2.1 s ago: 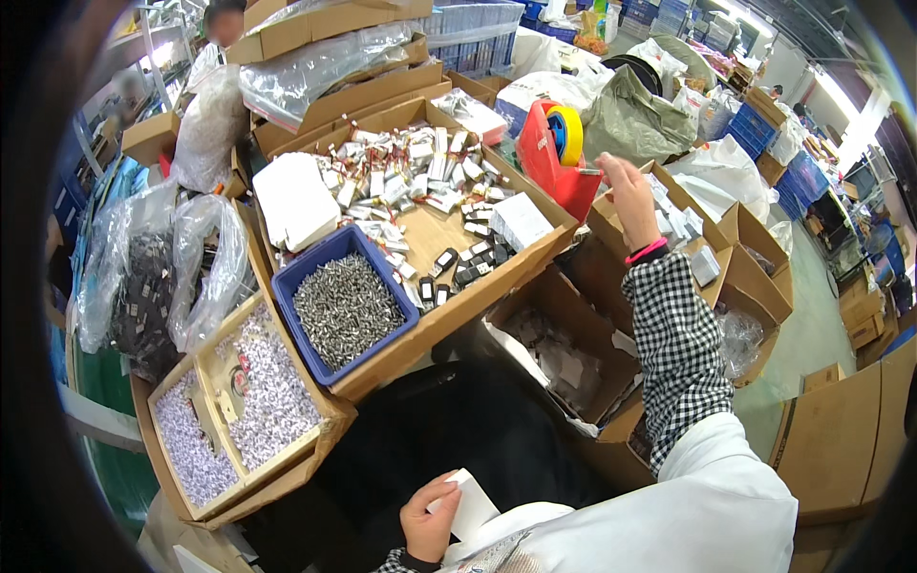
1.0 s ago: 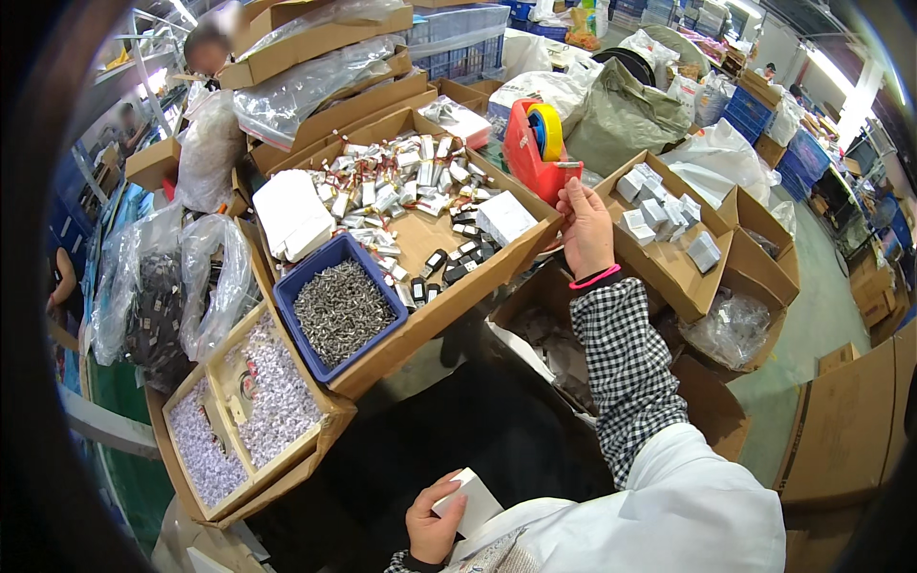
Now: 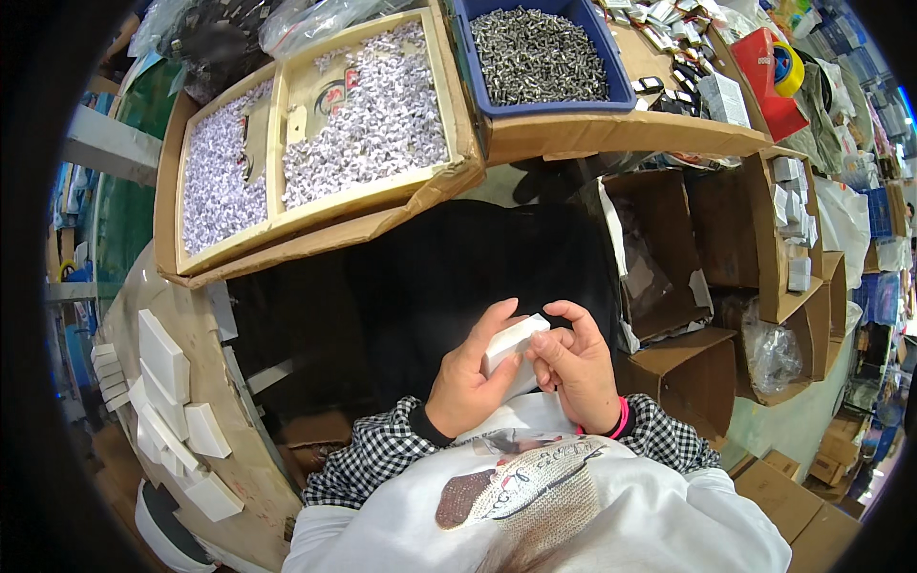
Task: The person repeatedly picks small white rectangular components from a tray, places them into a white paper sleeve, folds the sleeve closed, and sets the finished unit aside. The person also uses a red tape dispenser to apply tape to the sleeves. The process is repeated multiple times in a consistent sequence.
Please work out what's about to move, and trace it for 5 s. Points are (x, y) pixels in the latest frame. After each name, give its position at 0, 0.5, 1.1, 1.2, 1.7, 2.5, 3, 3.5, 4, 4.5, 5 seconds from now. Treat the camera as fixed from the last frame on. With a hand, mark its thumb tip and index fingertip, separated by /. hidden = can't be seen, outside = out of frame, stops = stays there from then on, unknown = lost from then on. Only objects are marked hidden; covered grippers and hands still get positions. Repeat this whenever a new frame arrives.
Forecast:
white paper sleeve: (514, 351) (515, 348) (509, 346) (516, 320) (173, 421) (166, 426) stops
white paper sleeve: outside outside outside outside outside outside outside (368, 226) (387, 295) (470, 290) (471, 300)
left hand: (516, 359)/(518, 311) (515, 360)/(526, 330) (489, 338)/(487, 308) (426, 311)/(452, 284) (457, 324)/(475, 311) (453, 295)/(464, 295) (463, 300)/(474, 299) (331, 371)/(417, 187) (423, 335)/(465, 192) (397, 326)/(452, 192) (466, 306)/(457, 208)
right hand: (538, 337)/(543, 310) (530, 339)/(538, 316) (529, 367)/(531, 343) (530, 348)/(530, 322) (187, 435)/(161, 354) outside outside (580, 194)/(587, 209) (558, 312)/(547, 232) (563, 321)/(567, 308) (545, 329)/(540, 307)

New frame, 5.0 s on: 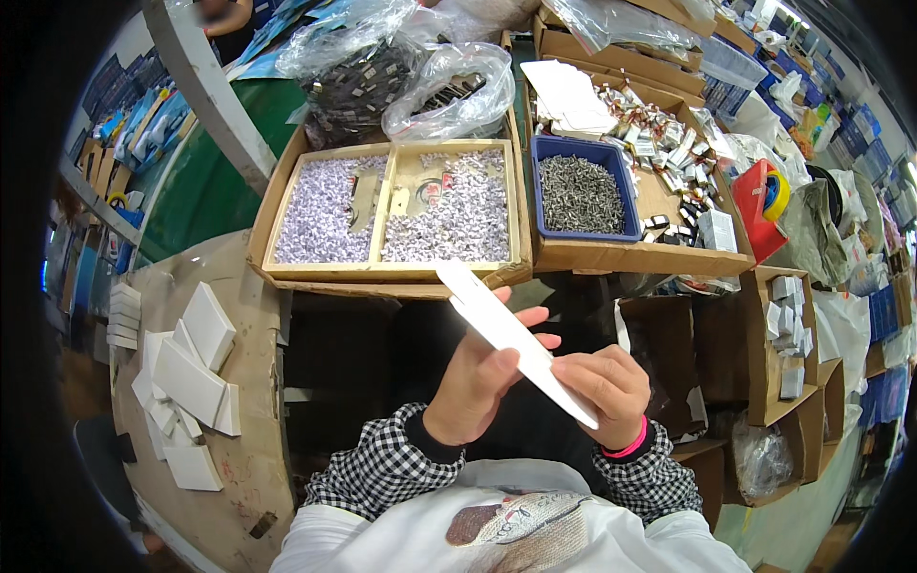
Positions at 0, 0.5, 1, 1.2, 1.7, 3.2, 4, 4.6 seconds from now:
white paper sleeve: (516, 344) (508, 338) (519, 351) (522, 361) (539, 359) (539, 395) (540, 392) (539, 410)
left hand: (511, 348)/(508, 294) (525, 363)/(514, 292) (533, 407)/(530, 312) (535, 417)/(535, 320) (516, 377)/(527, 341) (513, 379)/(523, 371) (516, 386)/(515, 353) (523, 393)/(525, 379)
right hand: (556, 389)/(556, 365) (555, 382)/(561, 366) (526, 434)/(548, 347) (524, 433)/(545, 346) (553, 383)/(569, 350) (558, 393)/(565, 369) (572, 389)/(577, 360) (567, 394)/(564, 385)

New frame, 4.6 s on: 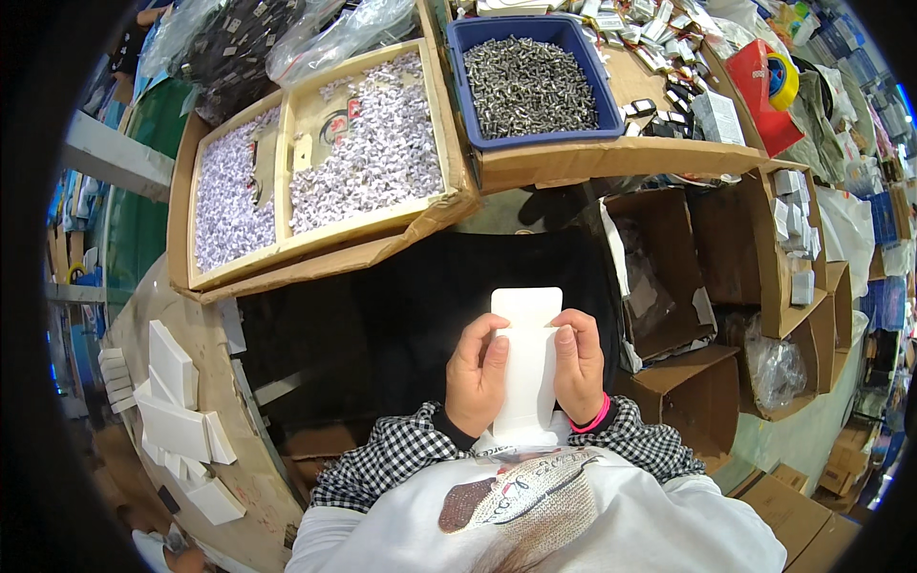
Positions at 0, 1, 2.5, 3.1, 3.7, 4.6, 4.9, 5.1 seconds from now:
white paper sleeve: (524, 367) (526, 394) (540, 344) (505, 381) (513, 374) (524, 366) stops
left hand: (504, 343)/(504, 325) (514, 353)/(525, 342) (560, 373)/(514, 298) (502, 377)/(501, 329) (509, 364)/(494, 337) (509, 342)/(500, 326) stops
right hand: (557, 334)/(552, 322) (556, 363)/(554, 345) (563, 324)/(563, 311) (530, 376)/(522, 347) (522, 357)/(531, 333) (777, 175)/(784, 164) (791, 121)/(780, 119) (795, 113)/(781, 112)

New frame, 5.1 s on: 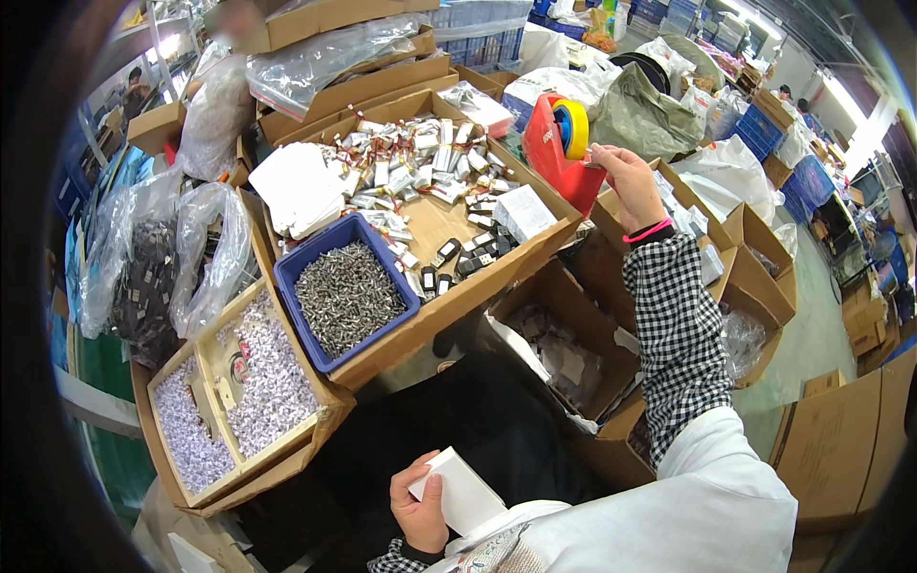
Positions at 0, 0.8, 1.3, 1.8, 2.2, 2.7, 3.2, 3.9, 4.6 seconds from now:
white paper sleeve: (461, 493) (464, 498) (451, 491) (439, 490) (435, 491) (440, 492) (437, 501) (471, 475) (456, 461)
strip of clear tape: (587, 156) (590, 173) (597, 202) (450, 462) (436, 474) (432, 477) hidden hidden hidden
small white paper leaflet: (526, 212) (526, 212) (526, 212) (526, 212) (526, 212) (526, 212) (526, 212) (526, 212) (498, 211)
left hand: (439, 477)/(426, 469) (454, 489)/(429, 474) (439, 485)/(414, 469) (448, 489)/(423, 473) (446, 494)/(413, 473) (446, 497)/(425, 471) (426, 491)/(407, 480) (496, 515)/(454, 444) (470, 493)/(452, 435)
right hand: (597, 145)/(587, 152) (597, 178)/(585, 179) (611, 200)/(599, 201) (448, 467)/(437, 433) (437, 473)/(433, 450) (433, 478)/(432, 453) (458, 514)/(451, 485) (493, 373)/(476, 361) (511, 186)/(504, 170)

